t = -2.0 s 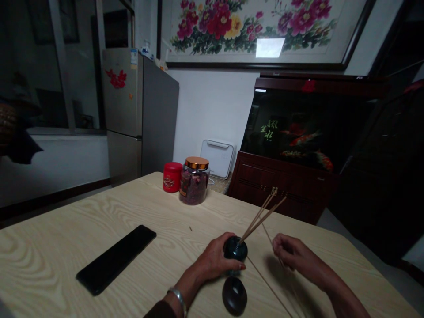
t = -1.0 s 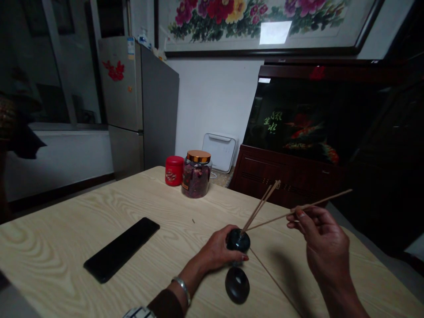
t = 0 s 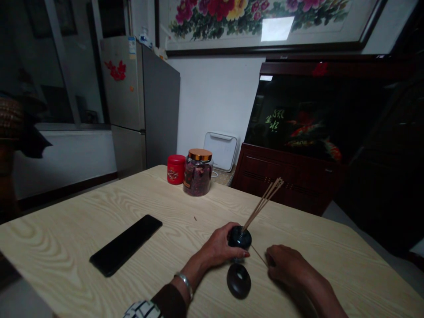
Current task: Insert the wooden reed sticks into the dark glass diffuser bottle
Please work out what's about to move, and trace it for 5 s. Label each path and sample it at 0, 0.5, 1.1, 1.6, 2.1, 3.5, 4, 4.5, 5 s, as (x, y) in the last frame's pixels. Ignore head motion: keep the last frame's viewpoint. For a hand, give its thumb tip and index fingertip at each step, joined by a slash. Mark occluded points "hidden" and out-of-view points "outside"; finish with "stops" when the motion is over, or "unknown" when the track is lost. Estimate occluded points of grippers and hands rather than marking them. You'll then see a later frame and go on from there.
dark glass diffuser bottle: (239, 242) (240, 242) (240, 242) (239, 242) (240, 241) (247, 220) stops
bunch of wooden reed sticks: hidden hidden hidden hidden (255, 200) (259, 185) stops
wooden reed stick: (273, 273) (272, 248) (299, 207) (277, 203) (255, 201) hidden hidden hidden hidden
left hand: (249, 258)/(243, 230) (249, 259)/(243, 230) (249, 259)/(243, 230) (250, 259)/(243, 230) (251, 258)/(243, 229) (237, 240)/(237, 237) (237, 243)/(230, 253) (238, 250)/(240, 233) (248, 181)/(244, 136)
right hand: (277, 270)/(272, 267) (277, 250)/(277, 253) (297, 208)/(302, 207) (266, 213)/(268, 213) (250, 223)/(250, 223) (258, 243)/(257, 252) (264, 246)/(267, 265) (260, 244)/(259, 242) outside/(401, 123)

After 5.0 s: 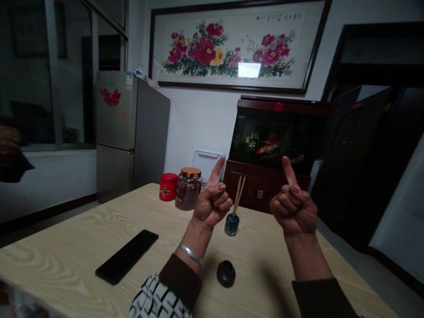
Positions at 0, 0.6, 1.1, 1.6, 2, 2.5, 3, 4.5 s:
dark glass diffuser bottle: (231, 224) (231, 224) (231, 224) (227, 231) stops
round black bottle cap: (226, 274) (226, 274) (226, 274) (226, 274) (226, 274) (226, 274) (234, 249) (230, 223)
bunch of wooden reed sticks: (238, 195) (238, 195) (238, 195) (237, 201) (268, 185) (259, 249) (258, 245) (258, 245)
left hand: (224, 189)/(223, 165) (218, 217)/(217, 188) (221, 231)/(219, 224) (228, 243)/(220, 219) (229, 246)/(226, 224) stops
right hand: (288, 189)/(285, 160) (279, 218)/(275, 188) (240, 220)/(242, 216) (225, 224)/(227, 219) (254, 193)/(251, 198) (259, 251)/(259, 249) (229, 257)/(226, 236) (242, 213)/(247, 204)

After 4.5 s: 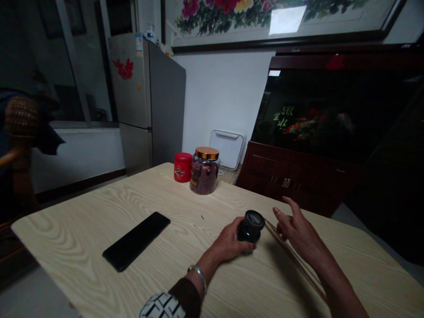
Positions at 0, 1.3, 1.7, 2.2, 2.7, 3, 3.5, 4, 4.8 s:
dark glass diffuser bottle: (249, 233) (248, 235) (249, 238) (249, 240) (249, 240) (254, 252) (254, 252) (254, 252) hidden
round black bottle cap: (254, 220) (254, 222) (255, 225) (254, 226) (255, 229) (260, 233) (260, 233) (260, 233) (255, 228)
left hand: (256, 250)/(252, 222) (256, 251)/(253, 223) (255, 257)/(253, 227) (260, 259)/(252, 226) (260, 260)/(254, 232) (245, 237)/(238, 228) (268, 148)/(257, 194) (235, 188)/(233, 228) unknown
right hand: (275, 212)/(281, 198) (255, 228)/(253, 210) (254, 229)/(255, 209) (259, 220)/(260, 217) (247, 232)/(251, 220) (277, 216)/(282, 229) outside/(400, 233) (385, 218)/(360, 270) (248, 230)/(261, 224)

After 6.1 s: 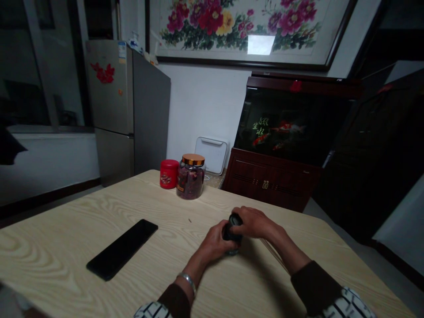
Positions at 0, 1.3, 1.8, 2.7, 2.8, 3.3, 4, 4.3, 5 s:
round black bottle cap: (235, 221) (225, 280) stops
wooden reed stick: hidden hidden (273, 236) (259, 194) (256, 196) (249, 203) stops
right hand: (233, 230)/(234, 218) (271, 238)/(268, 237) (279, 235)/(278, 240) (251, 203)/(252, 204) (248, 205)/(250, 206) (242, 214)/(243, 215) (262, 217)/(261, 220) (268, 237)/(268, 238) (266, 239)/(267, 241)

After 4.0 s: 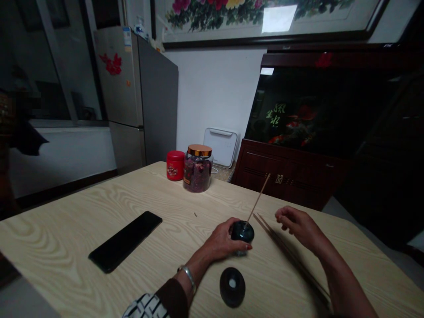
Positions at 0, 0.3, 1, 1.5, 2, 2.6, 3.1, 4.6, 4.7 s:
wooden reed stick: hidden (281, 240) (280, 242) (287, 210) (288, 196) (262, 199) (261, 196) stops
right hand: (277, 216)/(276, 220) (283, 239)/(284, 240) (281, 242)/(282, 244) (288, 206)/(290, 211) (283, 197)/(285, 201) (255, 209)/(258, 213) (273, 216)/(271, 219) (280, 232)/(280, 235) (280, 228)/(280, 231)

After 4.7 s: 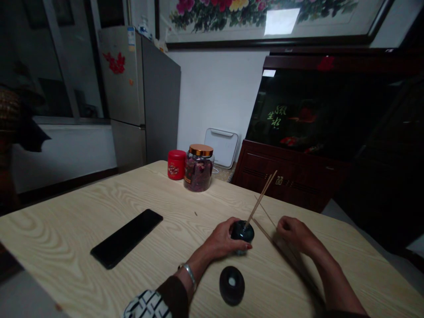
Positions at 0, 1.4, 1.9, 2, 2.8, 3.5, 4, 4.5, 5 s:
wooden reed stick: (278, 230) (268, 199) stops
wooden reed stick: hidden hidden hidden hidden (275, 244) (274, 240) (300, 202) (285, 197) (261, 198)
right hand: (280, 228)/(280, 231) (261, 205)/(262, 207) (258, 209)/(257, 210) (267, 206)/(261, 210) (278, 243)/(277, 243) (277, 238)/(278, 241) (305, 199)/(306, 200) (281, 198)/(283, 198) (258, 207)/(261, 209)

